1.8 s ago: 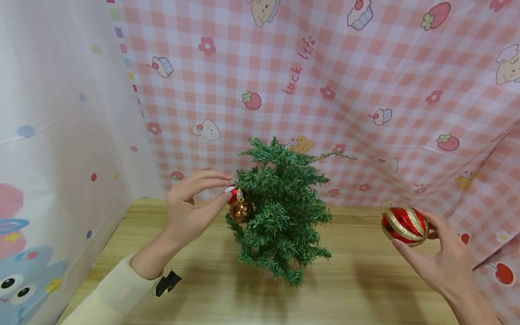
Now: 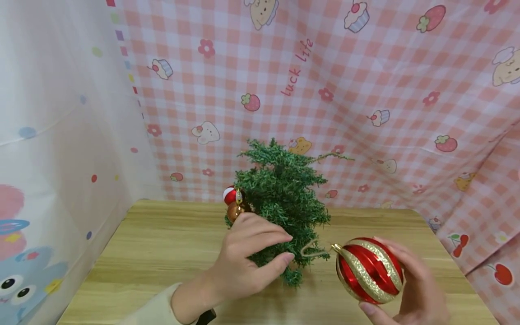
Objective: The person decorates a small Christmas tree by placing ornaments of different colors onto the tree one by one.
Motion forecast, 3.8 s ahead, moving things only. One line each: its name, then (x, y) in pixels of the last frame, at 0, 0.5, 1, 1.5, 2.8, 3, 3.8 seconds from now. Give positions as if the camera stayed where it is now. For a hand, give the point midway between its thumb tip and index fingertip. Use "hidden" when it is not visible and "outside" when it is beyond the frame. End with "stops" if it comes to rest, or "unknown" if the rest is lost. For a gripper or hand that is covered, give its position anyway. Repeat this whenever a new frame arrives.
red and gold striped ball ornament: (369, 270) (352, 276) (338, 279) (333, 274) (318, 285) (316, 288) (313, 287)
right hand: (365, 264) (350, 270) (333, 273) (330, 269) (315, 277) (312, 280) (311, 280)

